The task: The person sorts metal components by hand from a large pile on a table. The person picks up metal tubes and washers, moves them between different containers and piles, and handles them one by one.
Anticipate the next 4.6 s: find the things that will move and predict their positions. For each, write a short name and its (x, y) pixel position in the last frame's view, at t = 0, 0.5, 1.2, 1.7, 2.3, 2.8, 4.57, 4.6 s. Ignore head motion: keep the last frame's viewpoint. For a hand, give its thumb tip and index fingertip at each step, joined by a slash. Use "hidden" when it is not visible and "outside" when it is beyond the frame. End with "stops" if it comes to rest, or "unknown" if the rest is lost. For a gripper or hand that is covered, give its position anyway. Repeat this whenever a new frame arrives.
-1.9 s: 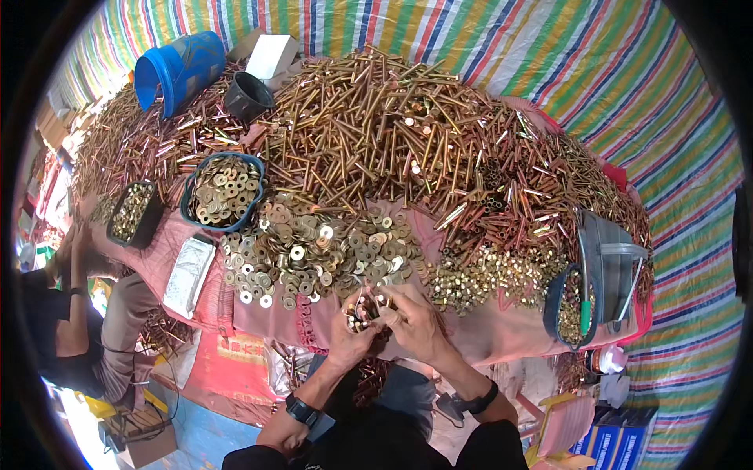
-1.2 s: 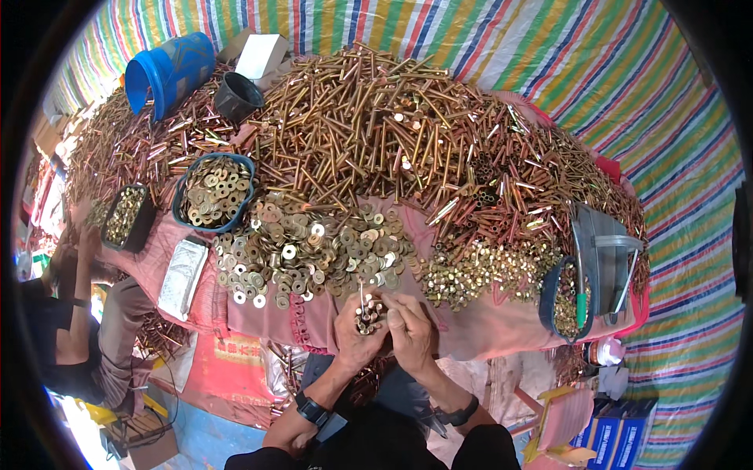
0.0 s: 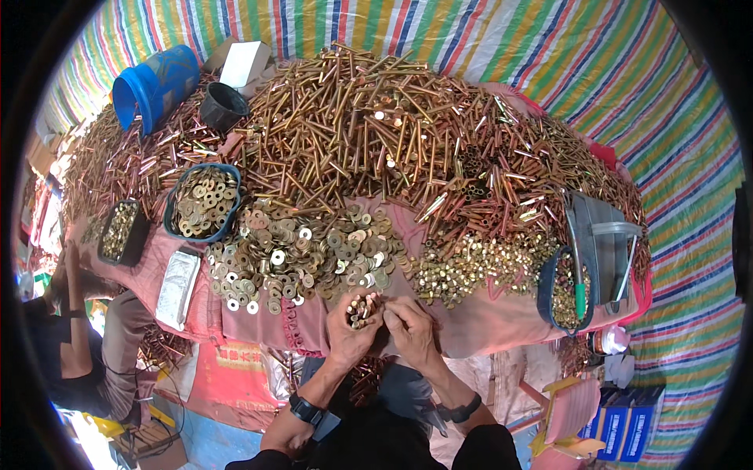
bundle of metal bolts: (362, 310) (358, 311) (360, 309) (359, 308) (361, 310) (362, 309) (360, 295) (361, 295)
copper-colored metal tube: hidden hidden hidden hidden (407, 207) (396, 285) hidden hidden
right hand: (387, 313)/(387, 305) (389, 279)/(390, 266) (389, 290)/(388, 291) (441, 238)/(433, 230) (422, 228)/(414, 216) (403, 281)/(410, 261) (406, 263)/(414, 258) (404, 266)/(410, 260)

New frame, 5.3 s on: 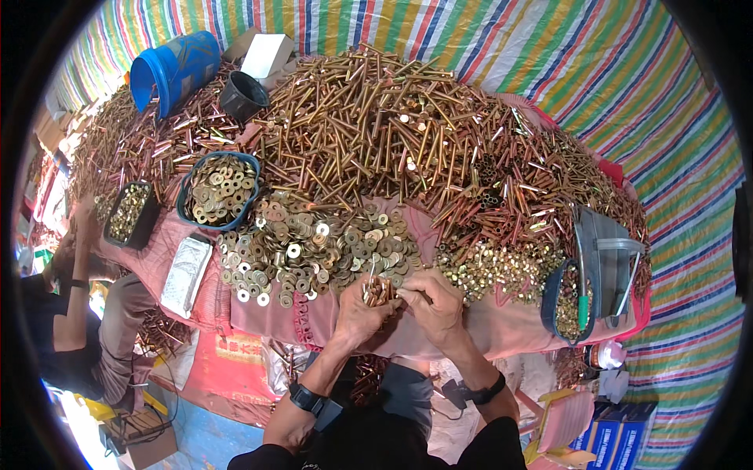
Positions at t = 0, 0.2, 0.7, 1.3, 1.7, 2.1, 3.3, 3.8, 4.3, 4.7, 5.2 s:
bundle of metal bolts: (376, 293) (376, 292) (378, 296) (378, 297) (377, 297) (376, 297) (362, 308) (371, 317) (368, 313) (372, 321) (363, 311)
left hand: (399, 301)/(390, 290) (398, 300)/(389, 289) (397, 306)/(389, 293) (397, 309)/(389, 295) (397, 309)/(390, 295) (394, 309)/(389, 293) (386, 314)/(380, 300) (389, 320)/(386, 308) (388, 316)/(386, 306) (387, 325)/(386, 313) (388, 310)/(383, 302)
right hand: (402, 291)/(408, 281) (397, 293)/(408, 283) (407, 295)/(403, 284) (394, 303)/(408, 289) (395, 301)/(407, 291) (394, 302)/(410, 293) (405, 281)/(407, 273) (396, 285)/(399, 275) (404, 296)/(402, 296) (403, 303)/(400, 302) (406, 296)/(410, 294)

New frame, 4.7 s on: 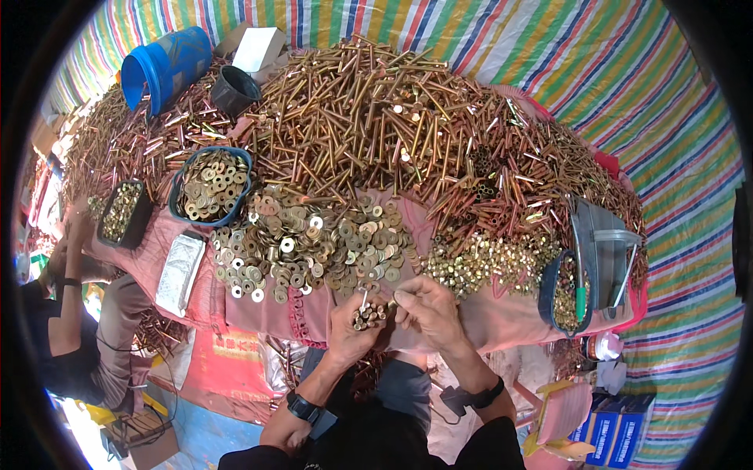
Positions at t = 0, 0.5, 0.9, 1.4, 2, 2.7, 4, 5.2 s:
bundle of metal bolts: (368, 315) (359, 305) (360, 299) (388, 294) (388, 292) (388, 294) (388, 295) (394, 292)
copper-colored metal tube: hidden hidden hidden hidden (469, 238) (406, 289) hidden hidden
left hand: (384, 319)/(382, 307) (384, 304)/(379, 296) (385, 303)/(373, 294) (407, 304)/(400, 293) (411, 300)/(402, 291) stops
right hand: (399, 297)/(396, 295) (402, 289)/(406, 286) (410, 288)/(414, 287) (444, 264)/(442, 256) (462, 248)/(467, 240) (443, 294)/(456, 265) (441, 300)/(439, 289) (421, 291)/(417, 280)

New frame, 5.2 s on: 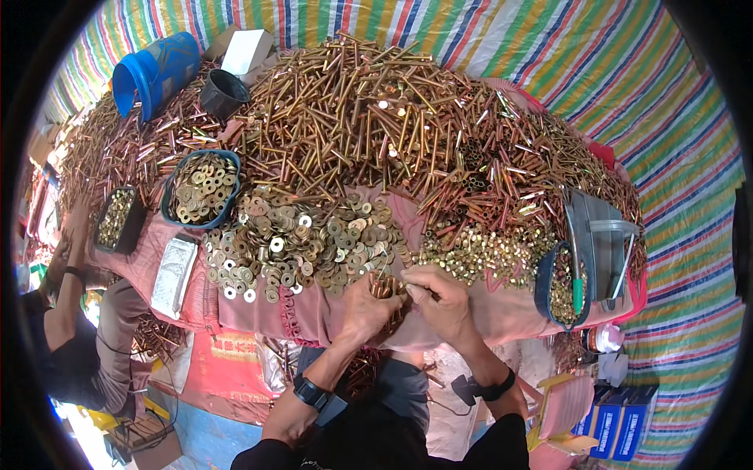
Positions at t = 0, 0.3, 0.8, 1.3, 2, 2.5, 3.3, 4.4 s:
right hand: (412, 287)/(407, 276) (410, 286)/(407, 278) (407, 289)/(415, 277) (406, 287)/(414, 278) (400, 289)/(412, 282) (407, 289)/(413, 280) (420, 296)/(415, 280) (409, 298)/(420, 286)

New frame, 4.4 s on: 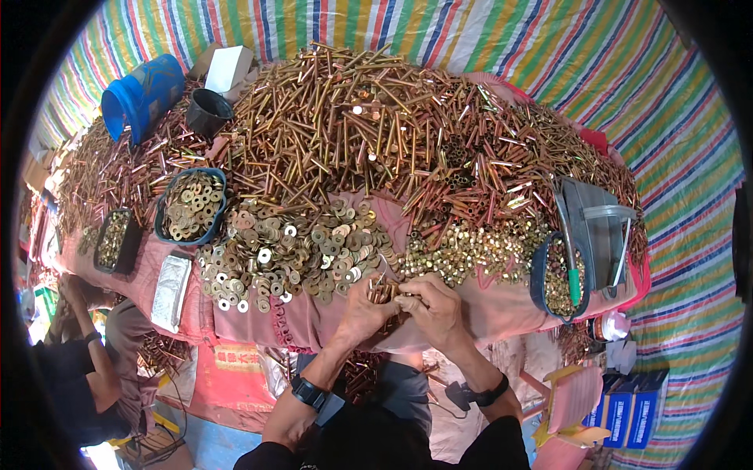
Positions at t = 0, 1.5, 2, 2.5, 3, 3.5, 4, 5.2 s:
bundle of metal bolts: (382, 293) (385, 293) (345, 286) (343, 303) (345, 305) (345, 302) stops
left hand: (400, 304)/(393, 291) (402, 308)/(396, 293) (370, 289)/(359, 279) (366, 305)/(360, 294) (370, 308)/(361, 299) (371, 306)/(362, 297) stops
right hand: (396, 300)/(406, 288) (391, 306)/(407, 292) (393, 331)/(394, 328) (384, 282)/(386, 273) (373, 277)/(374, 265) (374, 285)/(375, 290) (436, 237)/(429, 229) (415, 305)/(413, 289)

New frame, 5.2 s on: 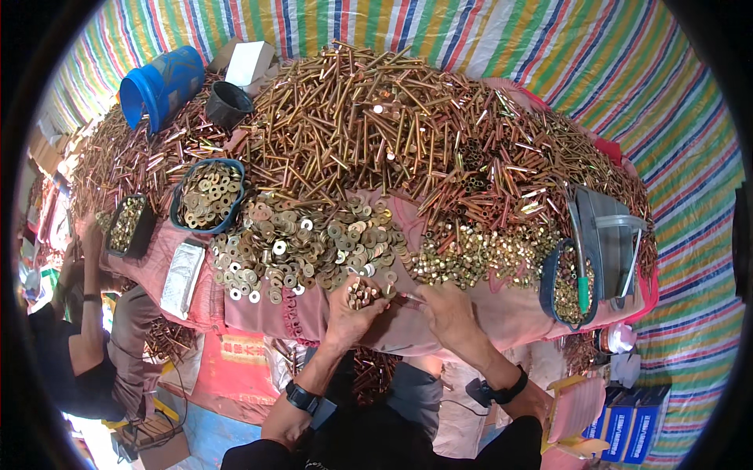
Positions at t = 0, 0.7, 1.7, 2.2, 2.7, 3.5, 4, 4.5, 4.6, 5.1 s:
copper-colored metal tube: (409, 297) (405, 278) hidden hidden hidden hidden hidden hidden hidden hidden
right hand: (426, 305)/(425, 288) (398, 283)/(413, 251) (431, 276)/(431, 267) (417, 278)/(420, 268) (410, 288)/(403, 277) (397, 295)/(401, 281) (390, 300)/(401, 290) (388, 306)/(398, 295) (390, 306)/(397, 294) (394, 293)/(399, 289)

